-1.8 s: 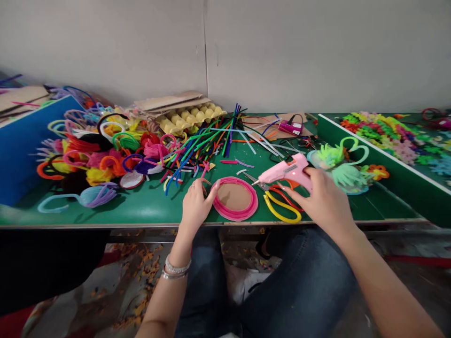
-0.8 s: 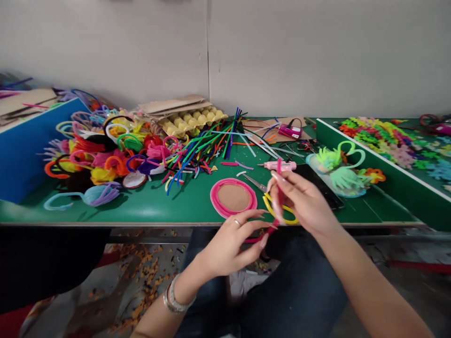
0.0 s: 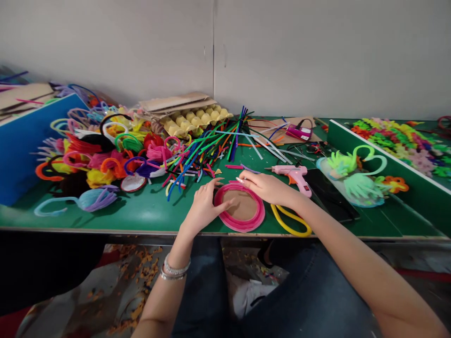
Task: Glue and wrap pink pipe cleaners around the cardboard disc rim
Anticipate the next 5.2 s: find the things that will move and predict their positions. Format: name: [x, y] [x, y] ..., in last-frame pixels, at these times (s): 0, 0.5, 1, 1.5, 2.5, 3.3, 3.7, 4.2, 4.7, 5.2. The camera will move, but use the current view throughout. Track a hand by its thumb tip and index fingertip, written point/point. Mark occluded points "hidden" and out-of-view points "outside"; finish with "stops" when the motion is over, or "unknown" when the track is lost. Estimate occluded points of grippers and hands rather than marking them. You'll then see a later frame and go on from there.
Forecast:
pink pipe cleaner: [271, 192] [269, 194] [263, 184] [264, 197] [272, 189] [283, 193] [282, 193] [282, 194] [279, 189] [279, 189]
left hand: [233, 202]/[224, 180] [227, 196]/[224, 185] [222, 193]/[223, 185] [228, 201]/[229, 189] [223, 193]/[225, 183] [217, 192]/[220, 184] [220, 193]/[222, 188] [224, 196]/[222, 187] stops
right hand: [243, 182]/[241, 186] [252, 182]/[253, 186] [241, 185]/[244, 180] [236, 189]/[230, 191] [242, 184]/[247, 188] [240, 187]/[245, 196] [238, 188]/[242, 195] [236, 187]/[241, 191] stops

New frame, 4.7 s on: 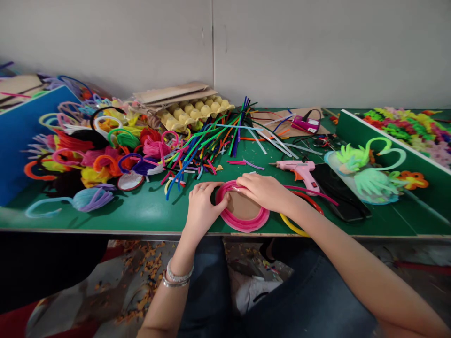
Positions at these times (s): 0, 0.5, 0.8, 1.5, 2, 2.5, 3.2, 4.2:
pink pipe cleaner: [285, 187] [285, 187] [285, 187] [286, 189] [286, 189] [287, 189] [277, 201] [277, 203]
left hand: [226, 195]/[224, 185] [226, 195]/[224, 186] [225, 194]/[224, 186] [229, 188]/[223, 186] [231, 187]/[223, 186] stops
right hand: [238, 189]/[241, 189] [237, 187]/[241, 189] [237, 186]/[241, 189] [238, 186]/[241, 186] [238, 186]/[240, 186] [237, 187]/[240, 186] [253, 189]/[257, 193] [255, 192]/[264, 198]

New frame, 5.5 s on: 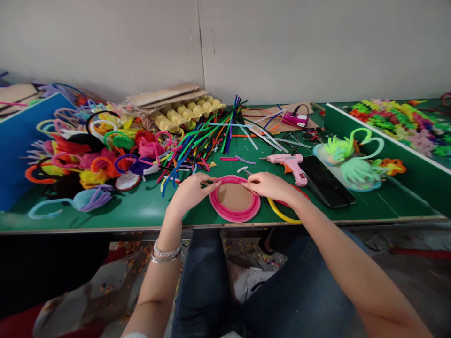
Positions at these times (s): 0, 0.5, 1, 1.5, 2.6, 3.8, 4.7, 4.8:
left hand: [219, 184]/[219, 184] [224, 193]/[216, 182] stops

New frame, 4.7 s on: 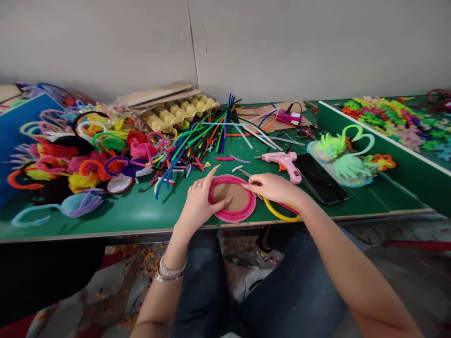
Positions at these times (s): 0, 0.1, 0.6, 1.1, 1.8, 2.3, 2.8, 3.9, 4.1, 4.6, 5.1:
cardboard disc with pink rim: [231, 197] [232, 198] [233, 199] [233, 200] [233, 199] [232, 204] [229, 190] stops
pink pipe cleaner: [270, 198] [270, 197] [272, 188] [272, 189] [270, 193] [281, 192] [279, 188] [273, 198] [274, 202] [269, 191] [260, 181]
left hand: [228, 199]/[219, 168] [228, 199]/[219, 169] [230, 201]/[215, 175] [229, 201]/[223, 184] [231, 201]/[213, 175] [230, 203]/[214, 186] [228, 194]/[209, 173] [229, 196]/[209, 175] [229, 197]/[209, 174] [231, 196]/[211, 171] [222, 185]/[215, 169]
right hand: [244, 185]/[256, 193] [245, 186]/[257, 193] [245, 184]/[254, 193] [243, 185]/[251, 194] [246, 186]/[258, 194] [249, 185]/[252, 192] [250, 179]/[247, 179] [248, 179]/[253, 188] [248, 180]/[256, 192] [248, 180]/[253, 188] [250, 180]/[254, 188]

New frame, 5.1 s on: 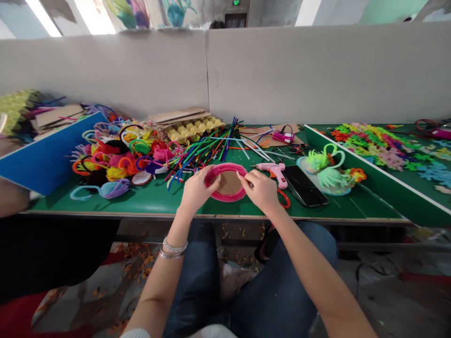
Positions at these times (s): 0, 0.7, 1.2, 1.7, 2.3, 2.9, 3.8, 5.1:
pink pipe cleaner: [248, 178] [245, 175] [244, 174] [242, 173] [241, 173] [240, 171] [237, 171] [233, 168]
left hand: [219, 178]/[215, 167] [218, 176]/[215, 171] [223, 180]/[216, 171] [221, 176]/[214, 173] [220, 177]/[213, 174] [220, 179]/[216, 171] [220, 178]/[216, 175] [211, 178]/[213, 177]

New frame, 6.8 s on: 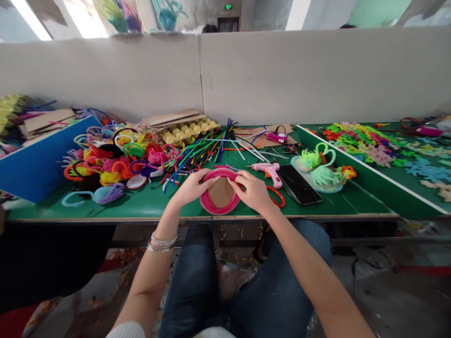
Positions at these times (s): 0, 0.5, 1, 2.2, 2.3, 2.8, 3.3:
left hand: [217, 179]/[217, 179] [212, 174]/[211, 176] [215, 180]/[215, 180] [218, 185]/[214, 187] [220, 183]/[217, 182] [216, 183]/[213, 188] [211, 184]/[211, 185]

